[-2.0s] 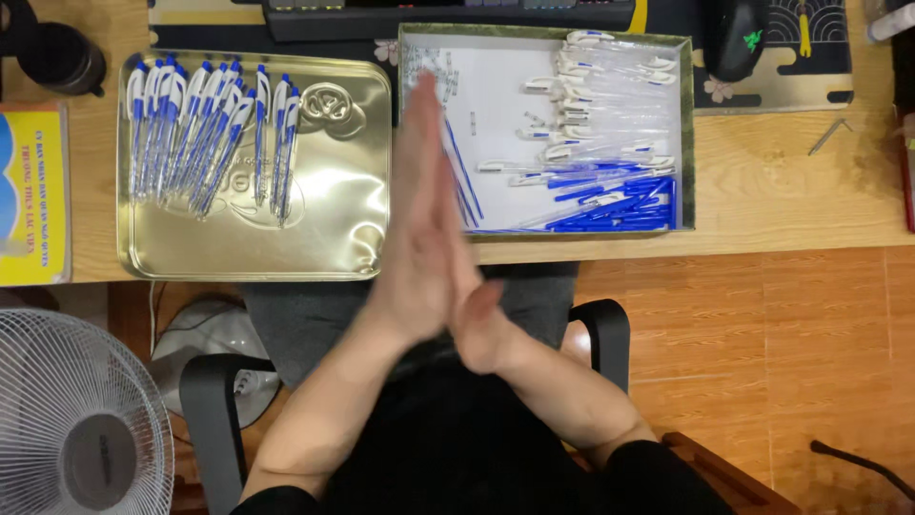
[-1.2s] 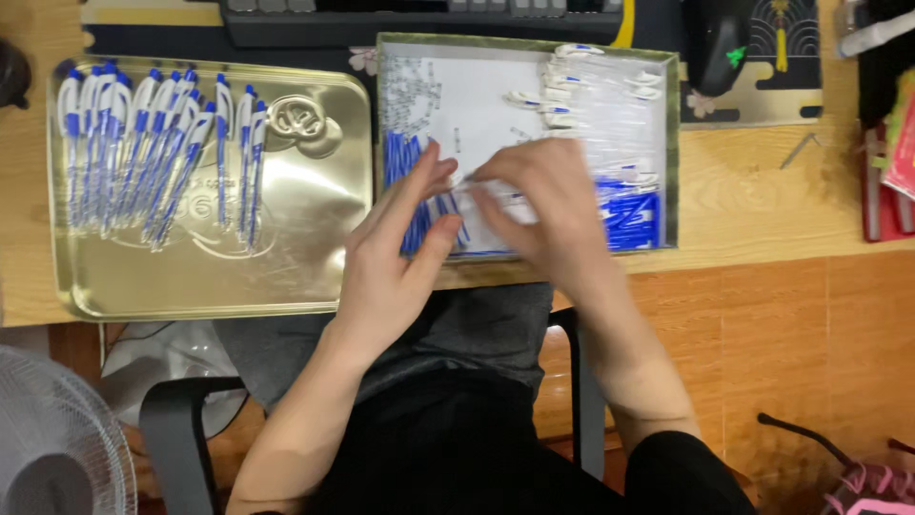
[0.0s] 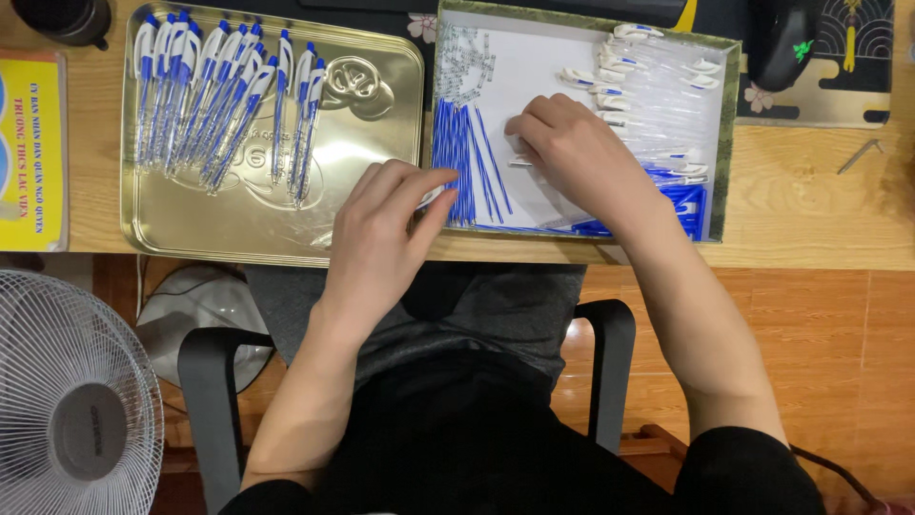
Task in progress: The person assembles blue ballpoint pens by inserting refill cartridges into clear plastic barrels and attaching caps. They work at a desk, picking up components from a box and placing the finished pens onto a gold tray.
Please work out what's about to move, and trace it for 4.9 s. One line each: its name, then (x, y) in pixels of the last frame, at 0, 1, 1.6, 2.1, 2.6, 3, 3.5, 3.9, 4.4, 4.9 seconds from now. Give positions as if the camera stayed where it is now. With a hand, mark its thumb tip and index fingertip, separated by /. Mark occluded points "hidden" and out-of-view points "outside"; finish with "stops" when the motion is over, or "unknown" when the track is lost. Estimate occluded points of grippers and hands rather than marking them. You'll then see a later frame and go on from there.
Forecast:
clear pen barrel with white clip: (393, 219) (404, 221) (359, 228) (415, 239) (452, 236) (428, 248) (413, 254) (411, 251) (369, 243) (415, 241)
thin blue ink refill: (495, 160) (495, 160) (492, 138) (635, 139) (659, 192) (617, 199) (593, 210) (515, 213) (450, 197) (493, 199)
left hand: (451, 194)/(457, 177) (455, 198)/(458, 186) (411, 206)/(408, 201) (470, 214)/(478, 208) (500, 217)/(505, 208) (487, 220)/(495, 215) (483, 227)/(486, 223) (480, 227)/(483, 222) (430, 207)/(442, 196) (472, 211)/(490, 201)
right hand: (531, 144)/(521, 136) (479, 189)/(490, 155) (505, 158)/(514, 156) (613, 148)/(625, 110) (645, 199)/(636, 188) (595, 204)/(588, 195) (567, 215)/(561, 210) (486, 229)/(488, 216) (613, 206)/(616, 184) (643, 206)/(643, 187)

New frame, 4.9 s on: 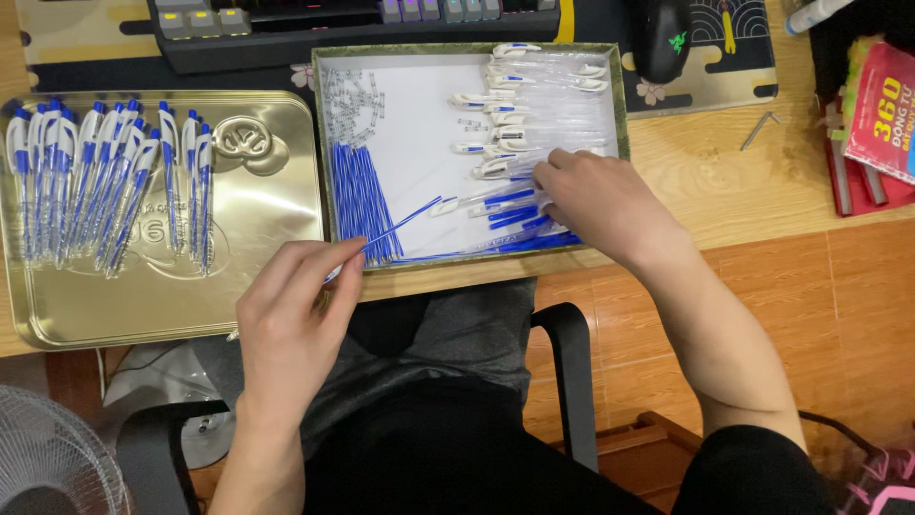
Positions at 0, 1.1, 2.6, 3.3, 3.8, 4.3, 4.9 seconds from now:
clear pen barrel with white clip: (293, 298) (263, 278) (280, 291) (309, 295) (320, 315) (333, 290) (316, 261)
thin blue ink refill: (375, 239) (332, 230) (360, 240) (374, 256) hidden hidden hidden
blue pen plunger cap: hidden (535, 175) (484, 202) (449, 216) (400, 230) (374, 241) (250, 212)
left hand: (356, 254)/(367, 242) (314, 244)/(321, 230) (336, 255)/(342, 241) (358, 273)/(359, 255) (376, 281)/(358, 231) (392, 258)/(341, 196) (263, 255)/(244, 158)
right hand: (555, 211)/(552, 192) (542, 177)/(551, 176) (479, 208)/(461, 197) (450, 224)/(443, 187) (402, 230)/(432, 202) (393, 235)/(386, 243) (371, 288)/(369, 267)

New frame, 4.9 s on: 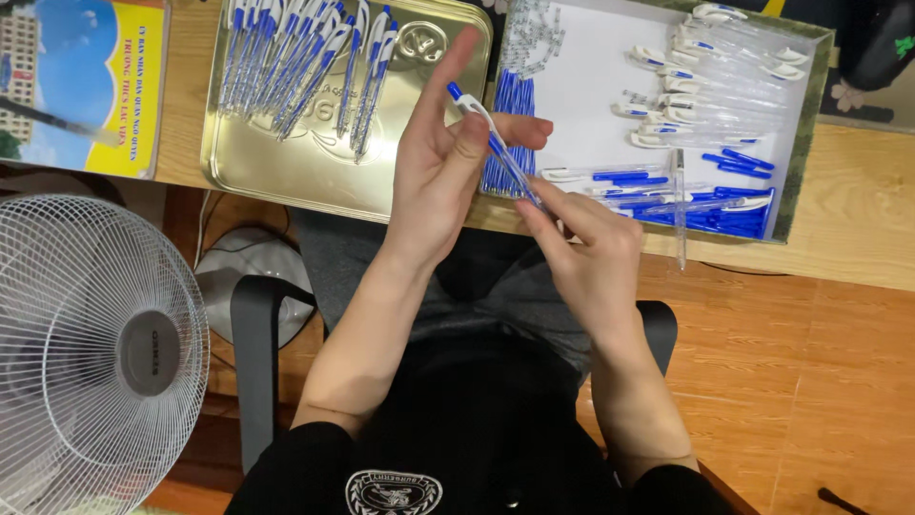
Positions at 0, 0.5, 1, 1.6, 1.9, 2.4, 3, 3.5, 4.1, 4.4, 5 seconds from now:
clear pen barrel with white clip: (503, 154) (504, 160) (508, 166) (520, 154) (505, 151) (404, 81) (361, 104) stops
blue pen plunger cap: (457, 93) (440, 120) (440, 134) (421, 127) (412, 120) (430, 34) (413, 43) stops
clear pen barrel with white clip: (600, 173) (600, 173) (600, 173) (600, 173) (600, 173) (600, 173) (637, 139) (677, 102) (460, 60) (399, 54) (410, 86)
clear pen barrel: (681, 207) (681, 207) (681, 207) (681, 207) (681, 207) (681, 207) (760, 197) (758, 136) hidden hidden hidden
left hand: (480, 125)/(471, 38) (490, 157)/(426, 42) (498, 165)/(459, 77) (478, 151)/(439, 78) (475, 146)/(416, 64) (410, 78)/(402, 51) (611, 187)/(607, 158) (646, 127)/(654, 85) (463, 125)/(490, 111) (433, 117)/(413, 88) (434, 134)/(395, 56)
right hand: (522, 205)/(528, 183) (541, 193)/(541, 174) (545, 195)/(544, 176) (596, 179)/(598, 170) (572, 182)/(580, 174) (671, 191)/(656, 193) (708, 236)/(722, 210) (714, 151)/(723, 129) (558, 122)/(558, 128) (548, 139)/(559, 139) (543, 144)/(551, 155)

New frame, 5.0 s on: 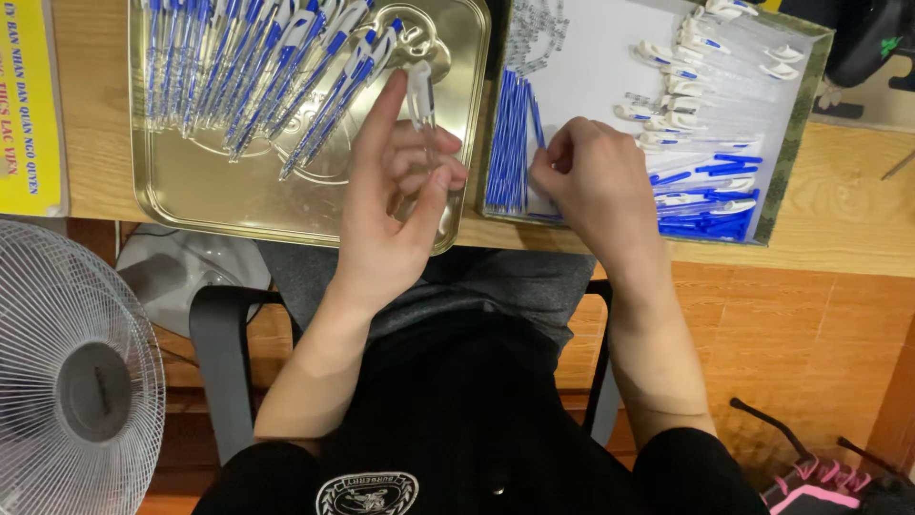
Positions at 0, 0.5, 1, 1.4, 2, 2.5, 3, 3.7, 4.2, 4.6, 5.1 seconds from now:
clear pen barrel with white clip: (426, 132) (548, 172) (544, 171) (522, 171) (540, 225) (547, 212) (523, 193) (516, 185) (575, 272) (573, 292) (582, 296)
thin blue ink refill: (540, 140) (813, 155) (756, 126) (634, 91) (627, 77) (624, 86) (628, 69) (641, 84) (691, 263) (669, 275) (684, 267)
small metal spring: hidden hidden hidden hidden hidden hidden hidden hidden (613, 243) (593, 253) (611, 253)
left hand: (444, 171)/(400, 86) (538, 182)/(566, 148) (530, 172)/(540, 135) (518, 177)/(531, 152) (549, 218)/(549, 192) (556, 197)/(579, 164) (555, 188)/(563, 168) (539, 171)/(546, 158) (605, 265)/(601, 247) (607, 283)/(609, 267) (614, 282)/(624, 265)
right hand: (548, 156)/(556, 169) (793, 166)/(805, 131) (749, 134)/(712, 119) (636, 102)/(644, 110) (626, 104)/(636, 90) (620, 108)/(626, 93) (642, 89)/(638, 77) (653, 87)/(642, 71) (621, 245)/(630, 247) (608, 261)/(612, 251) (625, 253)/(620, 247)

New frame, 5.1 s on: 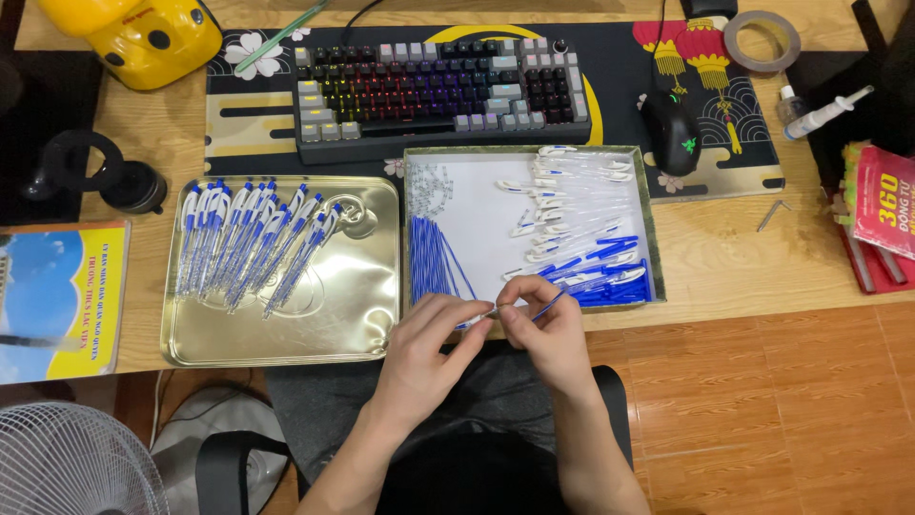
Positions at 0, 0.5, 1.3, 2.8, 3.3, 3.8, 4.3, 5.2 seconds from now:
thin blue ink refill: (546, 306) (536, 307) (542, 306) (552, 302) (549, 298) (526, 293) (503, 295) (466, 306)
right hand: (500, 306)/(504, 305) (488, 309)/(492, 299) (491, 303)/(495, 294) (552, 300)/(536, 290) (528, 300)/(517, 291) (549, 290)/(571, 253) (533, 286)/(553, 263) (594, 252)/(591, 241)

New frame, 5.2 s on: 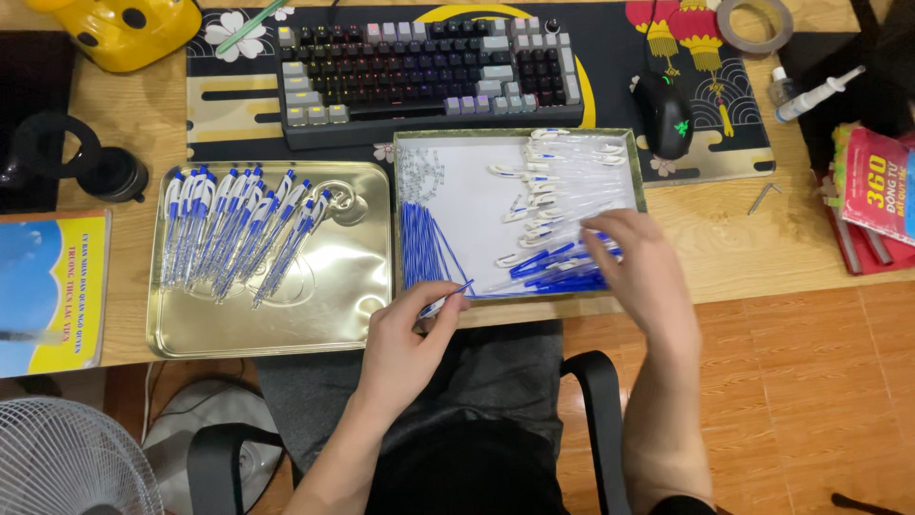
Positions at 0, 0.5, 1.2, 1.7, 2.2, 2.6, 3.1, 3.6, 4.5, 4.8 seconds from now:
clear pen barrel with white clip: (422, 316) (431, 325) (431, 337) (418, 349) (417, 352) (417, 349) (429, 340) (426, 343) (429, 338) (453, 300)
thin blue ink refill: (456, 292) (474, 301) hidden hidden hidden hidden hidden hidden hidden hidden
blue pen plunger cap: hidden (610, 231) (537, 315) (521, 331) (516, 323) (514, 318) (504, 305) (498, 295) (478, 303) (478, 272)
left hand: (461, 302)/(466, 291) (474, 311)/(477, 303) (496, 328)/(502, 313) (485, 340)/(488, 326) (484, 338)/(486, 325) (482, 336)/(484, 322) (477, 332)/(484, 295) (474, 325)/(470, 278) (471, 325)/(470, 288) (470, 284)/(489, 248)
right hand: (585, 236)/(581, 224) (611, 235)/(620, 229) (540, 315)/(539, 310) (523, 338)/(513, 331) (515, 326)/(517, 313) (511, 321)/(516, 306) (516, 305)/(517, 284) (511, 295)/(527, 281) (504, 301)/(492, 294) (495, 281)/(478, 261)

